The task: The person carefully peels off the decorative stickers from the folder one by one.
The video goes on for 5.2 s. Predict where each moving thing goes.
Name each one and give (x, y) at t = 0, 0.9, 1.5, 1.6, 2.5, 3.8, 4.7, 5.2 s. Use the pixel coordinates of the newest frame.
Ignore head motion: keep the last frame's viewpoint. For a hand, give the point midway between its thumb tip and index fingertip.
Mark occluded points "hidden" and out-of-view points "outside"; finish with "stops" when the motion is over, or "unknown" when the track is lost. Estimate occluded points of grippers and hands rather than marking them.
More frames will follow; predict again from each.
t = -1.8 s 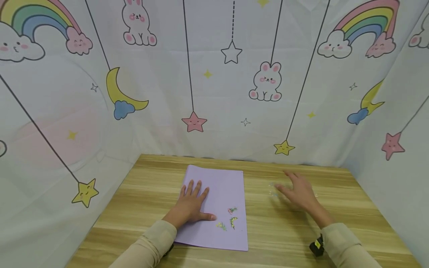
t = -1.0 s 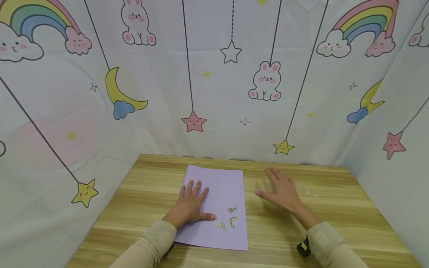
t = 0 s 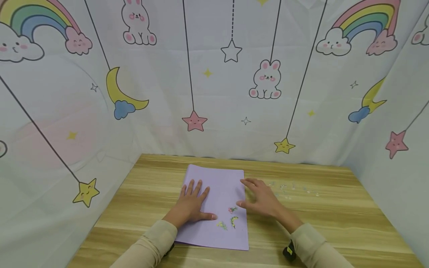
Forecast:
pink flower sticker: (233, 210) (233, 210) (232, 210) (232, 210) (233, 209) (237, 199) (240, 195) (243, 190)
right hand: (235, 190) (231, 205) (231, 208) (231, 208) (232, 206) (236, 196) (236, 192) (239, 188)

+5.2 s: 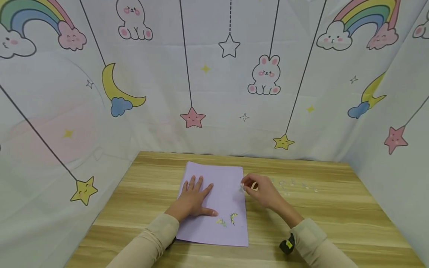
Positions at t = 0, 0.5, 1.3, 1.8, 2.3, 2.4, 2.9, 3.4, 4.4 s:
pink flower sticker: (242, 188) (252, 186) (271, 184) (284, 184) (294, 187) (294, 188) (297, 192) stops
right hand: (238, 185) (248, 183) (268, 180) (281, 179) (291, 182) (292, 183) (293, 188) stops

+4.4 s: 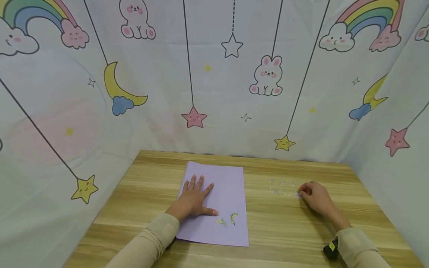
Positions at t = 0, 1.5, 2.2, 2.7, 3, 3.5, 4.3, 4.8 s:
right hand: (294, 191) (290, 183) (271, 183) (259, 188) (253, 192) (238, 205) (230, 214) (229, 215)

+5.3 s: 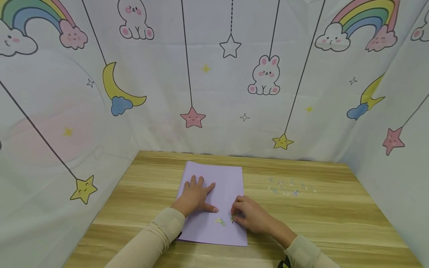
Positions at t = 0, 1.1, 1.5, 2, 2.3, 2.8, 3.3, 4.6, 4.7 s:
curved yellow-green floral sticker: (233, 219) (233, 216) (232, 214) (234, 208) (239, 200) (249, 190) (261, 184) (297, 188) (300, 190)
right hand: (229, 216) (230, 213) (230, 210) (232, 204) (235, 196) (245, 186) (257, 181) (292, 185) (294, 186)

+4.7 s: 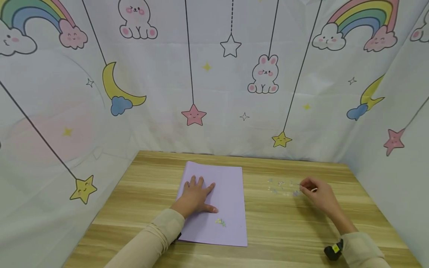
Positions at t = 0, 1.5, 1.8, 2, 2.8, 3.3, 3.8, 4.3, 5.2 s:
curved yellow-green floral sticker: (300, 188) (305, 195) (307, 197) stops
right hand: (294, 185) (302, 193) (303, 192) (303, 192) (301, 189) (291, 184) (272, 183) (257, 185) (225, 203)

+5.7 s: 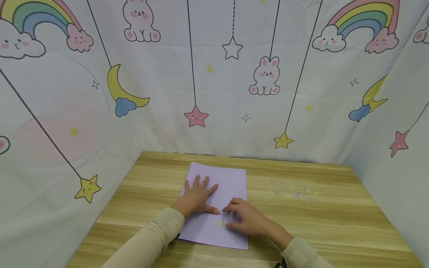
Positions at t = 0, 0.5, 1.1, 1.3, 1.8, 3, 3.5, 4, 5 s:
yellow flower sticker: (221, 223) (221, 223) (221, 223) (221, 223) (221, 223) (222, 224) (225, 219) (230, 209) (252, 189)
right hand: (221, 217) (220, 220) (220, 221) (220, 221) (220, 220) (221, 216) (224, 212) (229, 206) (248, 186)

